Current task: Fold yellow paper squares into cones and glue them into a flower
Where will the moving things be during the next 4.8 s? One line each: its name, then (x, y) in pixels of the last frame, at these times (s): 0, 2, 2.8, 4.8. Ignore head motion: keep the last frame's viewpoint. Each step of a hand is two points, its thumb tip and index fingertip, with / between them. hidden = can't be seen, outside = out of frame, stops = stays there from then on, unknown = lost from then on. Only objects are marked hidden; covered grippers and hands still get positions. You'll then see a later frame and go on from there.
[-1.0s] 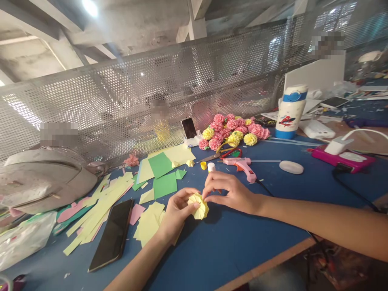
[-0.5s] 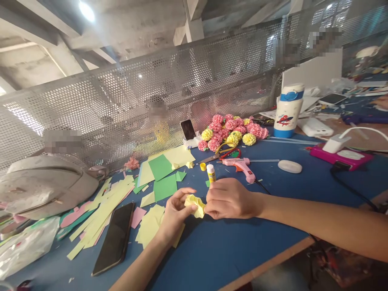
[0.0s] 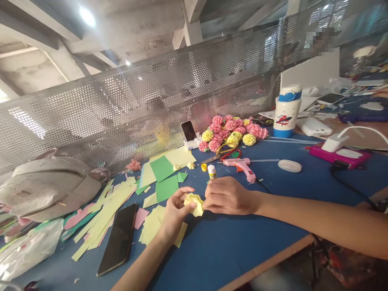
folded yellow paper flower: (194, 205) (187, 177) stops
left hand: (198, 203)/(193, 191) (150, 227)/(141, 204) (162, 229)/(157, 228) unknown
right hand: (206, 205)/(208, 206) (211, 247)/(225, 237) (211, 249)/(225, 239) (111, 242)/(127, 198)

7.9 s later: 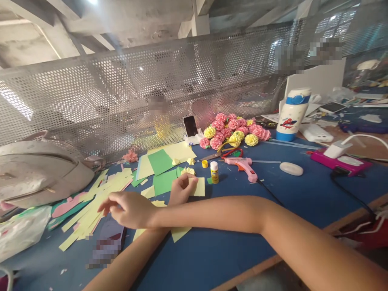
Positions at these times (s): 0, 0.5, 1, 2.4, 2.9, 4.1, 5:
small yellow paper square: (198, 187) (198, 183) (202, 197) (205, 206) stops
left hand: (196, 177)/(196, 174) (198, 176)/(197, 180) (199, 187)/(203, 188) (197, 203)/(202, 207) (198, 208)/(203, 210) (192, 210)/(204, 211) (189, 217)/(209, 207)
right hand: (117, 210)/(99, 214) (208, 221)/(189, 216) (206, 195)/(211, 199) (212, 199)/(207, 205) (214, 203)/(207, 208) (212, 201)/(202, 203) (215, 197)/(213, 203)

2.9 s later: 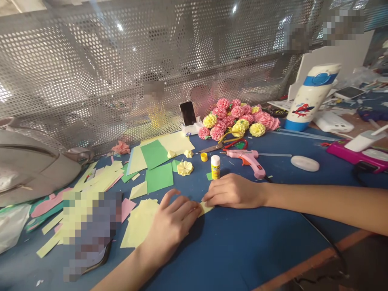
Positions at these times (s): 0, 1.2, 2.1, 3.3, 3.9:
small yellow paper square: (205, 208) (203, 207) (206, 206) (206, 207) (214, 215)
left hand: (196, 212)/(202, 212) (189, 214)/(203, 214) (185, 220)/(209, 209) (201, 203)/(202, 204) (207, 210)/(209, 202)
right hand: (215, 204)/(207, 209) (212, 202)/(201, 204) (216, 197)/(213, 202) (209, 200)/(214, 202) (218, 208)/(223, 207)

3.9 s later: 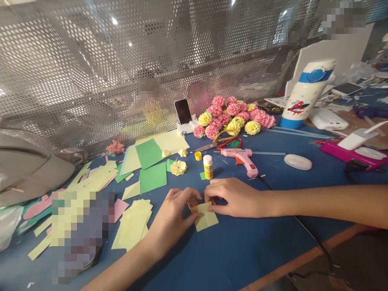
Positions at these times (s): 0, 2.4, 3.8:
left hand: (199, 210)/(200, 202) (194, 223)/(201, 214) (199, 208)/(200, 207)
right hand: (210, 208)/(214, 207) (213, 222)/(218, 214) (208, 211)/(217, 213)

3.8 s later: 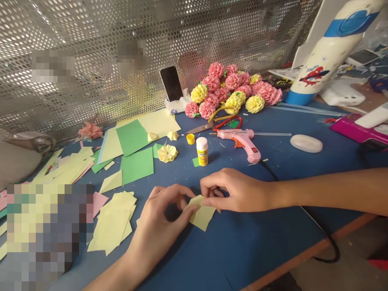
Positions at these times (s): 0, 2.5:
small yellow paper square: (202, 212) (201, 220)
left hand: (191, 202)/(193, 200) (191, 223)/(189, 220)
right hand: (202, 206)/(213, 206) (210, 227)/(217, 211)

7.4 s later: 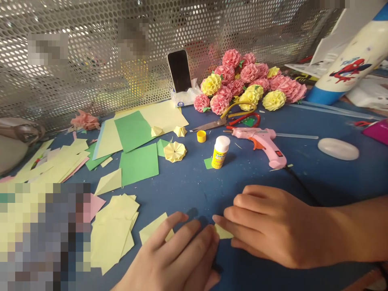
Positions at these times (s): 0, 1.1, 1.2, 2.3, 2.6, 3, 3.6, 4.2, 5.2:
small yellow paper square: (222, 231) (234, 235) (235, 236) (229, 225) (230, 225) (230, 225) (227, 218) stops
left hand: (221, 264)/(218, 240) outside/(245, 263) outside/(237, 253) (225, 271)/(222, 235) (228, 277)/(222, 234) (227, 279)/(226, 232) (230, 281)/(227, 234) (231, 282)/(231, 235) (237, 280)/(231, 234)
right hand: (232, 237)/(229, 228) (230, 232)/(226, 236) (232, 234)/(229, 238) (241, 228)/(250, 229) (239, 246)/(247, 231) (238, 229)/(245, 228) (238, 216)/(240, 216) (229, 214)/(234, 217) (227, 207)/(232, 208)

